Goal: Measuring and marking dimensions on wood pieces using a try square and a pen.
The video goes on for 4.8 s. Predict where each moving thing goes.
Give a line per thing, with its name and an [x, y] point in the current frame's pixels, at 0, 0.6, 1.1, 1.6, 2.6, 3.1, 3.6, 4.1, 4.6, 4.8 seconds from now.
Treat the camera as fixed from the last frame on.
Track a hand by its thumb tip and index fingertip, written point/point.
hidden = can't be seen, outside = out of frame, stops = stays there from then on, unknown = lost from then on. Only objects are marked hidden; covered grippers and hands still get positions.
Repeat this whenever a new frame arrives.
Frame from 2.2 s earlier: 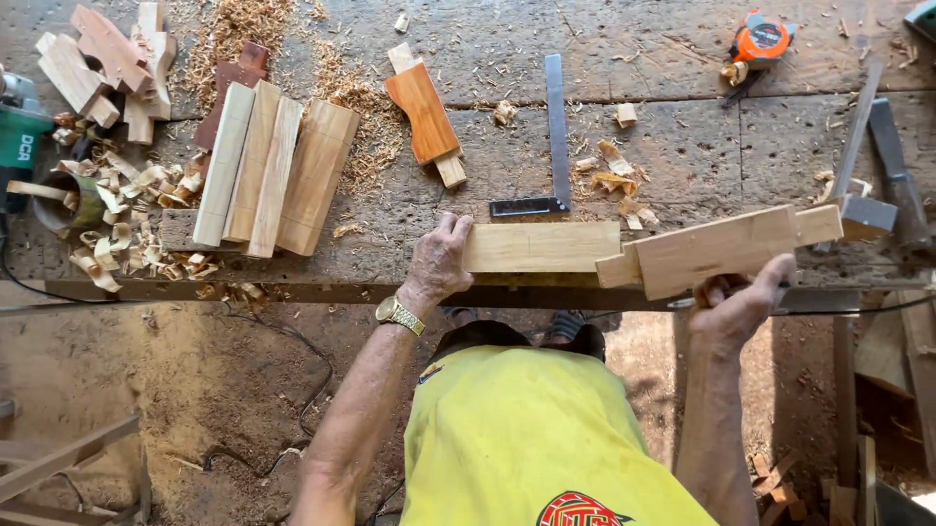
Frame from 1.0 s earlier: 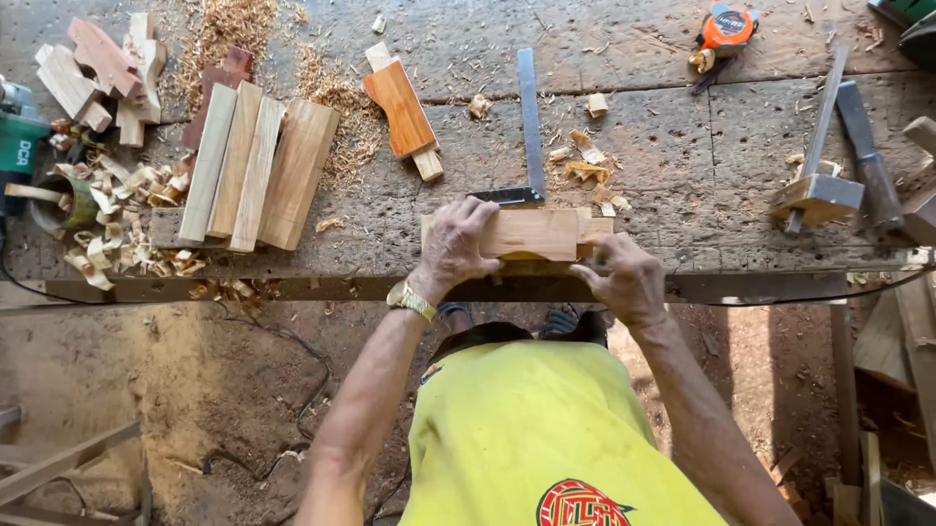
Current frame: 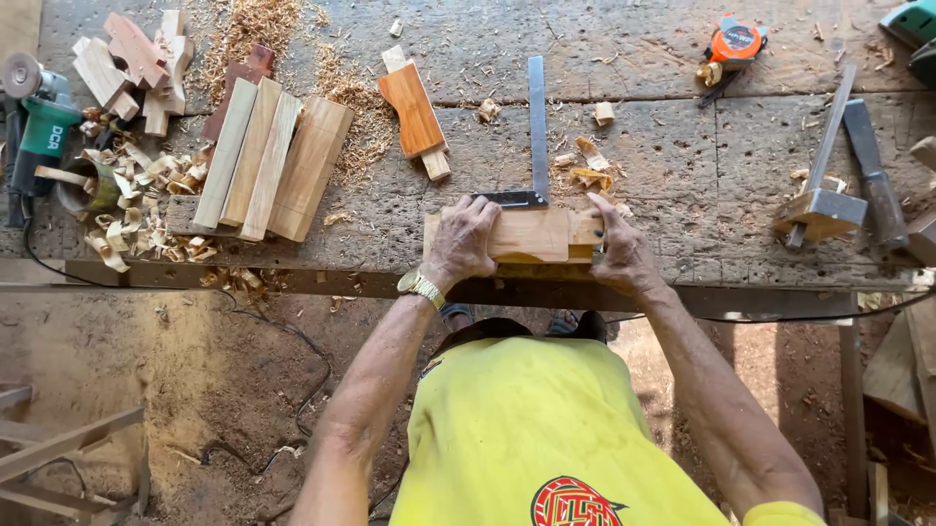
shaped wooden piece with curved notch and tenons: [519, 234] [522, 248] [544, 240] [539, 253] [542, 237] [512, 223] stops
pale rectangular wood block: [526, 253] [694, 211] [702, 184] stops
pale rectangular wood block: [526, 270] [526, 270] [526, 270] [546, 269] [546, 256] [513, 244] stops
pen with black cap: hidden [777, 258] [662, 253] [643, 246] [640, 233] [645, 181] [649, 186] [623, 216] [587, 210] [590, 205]
left hand: [487, 256]/[496, 215] [497, 259]/[499, 230] [499, 266]/[457, 214] [470, 251]/[463, 244] [467, 241]/[462, 238] [425, 252]/[424, 185] [461, 276]/[430, 196] [463, 274]/[445, 228] [467, 273]/[459, 233] [467, 265]/[457, 226]
right hand: [581, 264]/[592, 195] [738, 268]/[772, 217] [619, 247]/[640, 229] [612, 247]/[623, 241] [614, 232]/[630, 207] [642, 199]/[648, 174] [651, 206]/[634, 201] [601, 228]/[600, 188] [572, 242]/[559, 196] [573, 237]/[568, 191]

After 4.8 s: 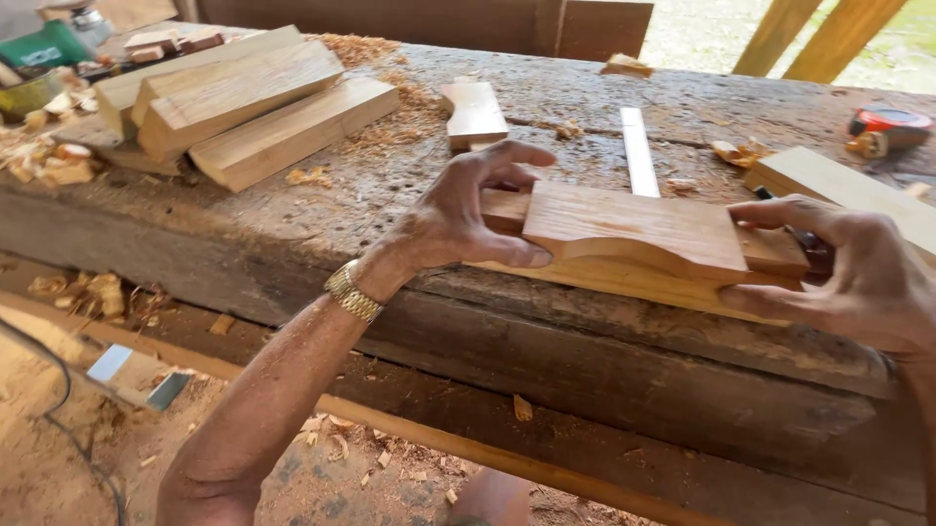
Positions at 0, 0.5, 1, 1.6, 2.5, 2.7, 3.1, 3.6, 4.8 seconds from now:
shaped wooden piece with curved notch and tenons: [635, 231] [630, 245] [634, 244] [646, 263] [656, 249] stops
pale rectangular wood block: [629, 278] [625, 293] [625, 292] [637, 311] [651, 296] stops
steel try square with black handle: [641, 161] [641, 161] [641, 161] [641, 161] [641, 161] [641, 161] [628, 198] [569, 167] [688, 289]
pen with black cap: [797, 231] [790, 231] [791, 231] [803, 244] outside outside outside outside [864, 172]
left hand: [543, 262]/[554, 162] [530, 283]/[558, 162] [531, 285]/[562, 168] [535, 292]/[562, 171] [603, 120]/[589, 115] [655, 188]/[655, 176] [658, 210]/[679, 205] [609, 187]/[628, 179] [686, 194]/[694, 128]
right hand: [743, 305]/[737, 217] [734, 325]/[736, 230] [734, 333]/[734, 237] [753, 356]/[744, 249] outside outside outside outside [816, 170]/[815, 170]

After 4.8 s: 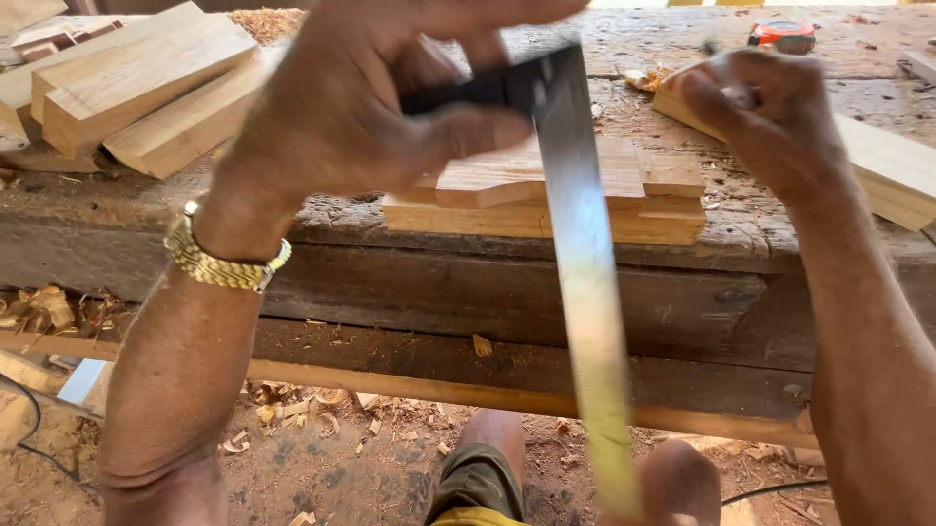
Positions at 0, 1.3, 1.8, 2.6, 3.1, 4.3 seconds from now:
pale rectangular wood block: [541, 219] [535, 235] [532, 240] [543, 249] stops
steel try square with black handle: [578, 219] [434, 352] [438, 353] [592, 333] [612, 269] [608, 258]
pen with black cap: [728, 80] [765, 256] [752, 295] [621, 433] [798, 430] [656, 349]
left hand: [507, 122]/[506, 56] [403, 271]/[369, 287] [408, 276]/[376, 281] [546, 300]/[571, 249] [633, 208]/[640, 186] [611, 227]/[634, 201]
right hand: [686, 85]/[689, 87] [688, 264]/[797, 133] [687, 273]/[826, 155] [556, 391]/[540, 372] [765, 355]/[721, 372] [602, 297]/[622, 302]

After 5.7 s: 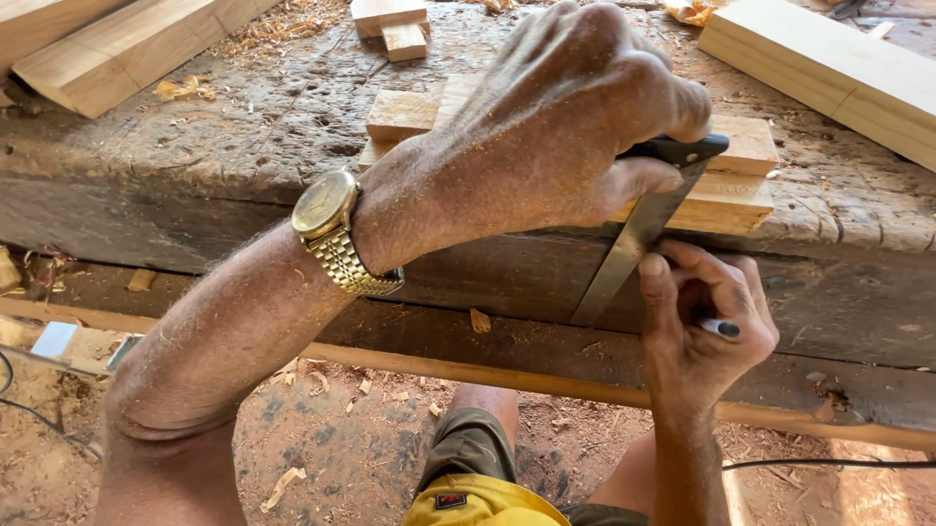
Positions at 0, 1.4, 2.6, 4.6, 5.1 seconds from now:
steel try square with black handle: [648, 219] [647, 218] [656, 214] hidden [528, 168]
pen with black cap: [717, 327] [788, 411] [709, 317] [452, 518] [436, 316]
left hand: [664, 187]/[678, 136] [671, 177]/[677, 144] [679, 176]/[677, 142] [505, 499]/[495, 490] [479, 260]/[434, 239]
right hand: [649, 260]/[673, 253] [786, 358]/[750, 320] [697, 288]/[701, 262] unknown

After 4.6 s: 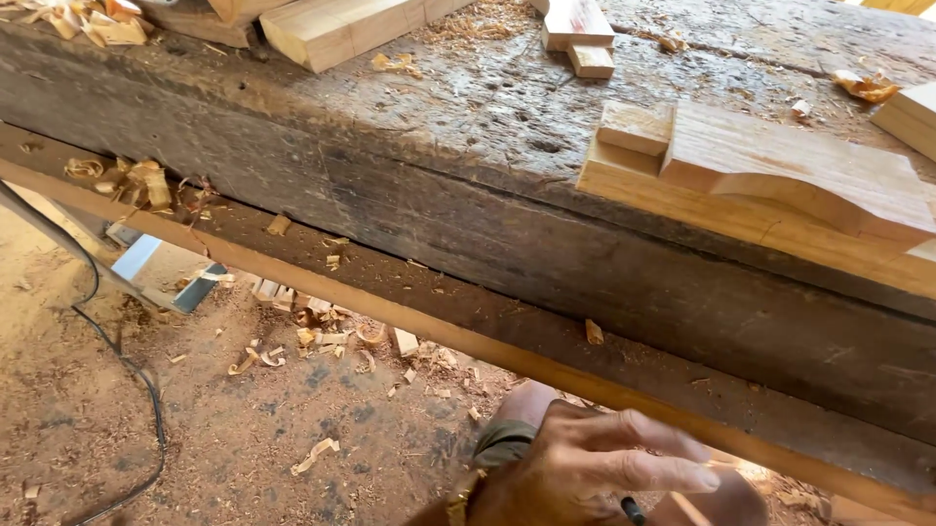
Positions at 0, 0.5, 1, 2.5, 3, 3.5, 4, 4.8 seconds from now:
steel try square with black handle: hidden [754, 206] [699, 210] [715, 223] [709, 223] [706, 220] [706, 231] [723, 231]
pen with black cap: [632, 508] [631, 320] [634, 317] [642, 313] [640, 312] [639, 311] [590, 325] [632, 288]
left hand: [683, 504]/[695, 489] [684, 279]/[653, 251] [671, 269]/[649, 244] [683, 270]/[656, 242] [682, 268]/[655, 243] [681, 267]/[658, 243] [670, 283]/[630, 267] [638, 295]/[651, 261]

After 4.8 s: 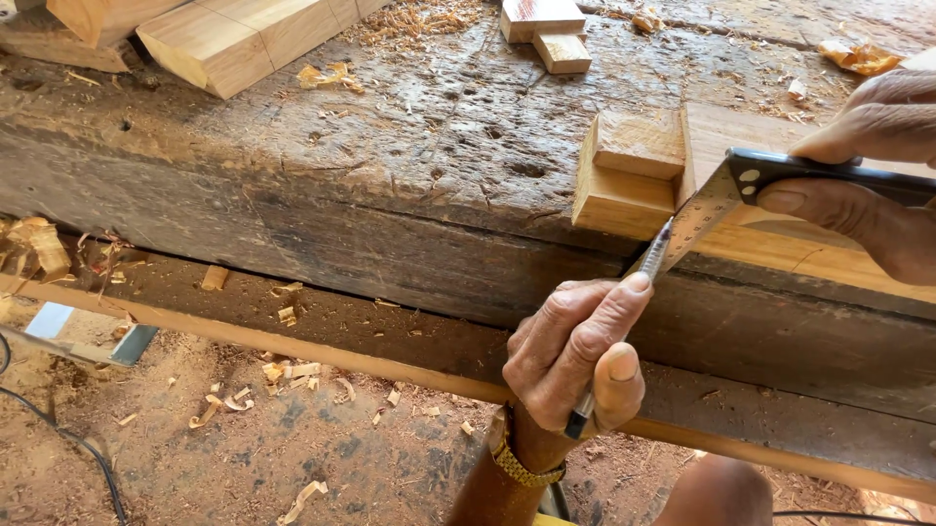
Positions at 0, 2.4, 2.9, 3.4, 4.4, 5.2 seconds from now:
shaped wooden piece with curved notch and tenons: [782, 153] outside outside stops
pale rectangular wood block: [921, 61] [921, 61] [921, 61] outside outside outside
pale rectangular wood block: [775, 245] [775, 245] [775, 245] [772, 107] outside outside
steel try square with black handle: [698, 216] hidden hidden outside outside outside
pen with black cap: [620, 324] hidden [614, 97] outside outside [668, 14]
left hand: [631, 337]/[640, 284] [698, 32]/outside [633, 223]/[643, 43] [673, 99]/[596, 37] unknown

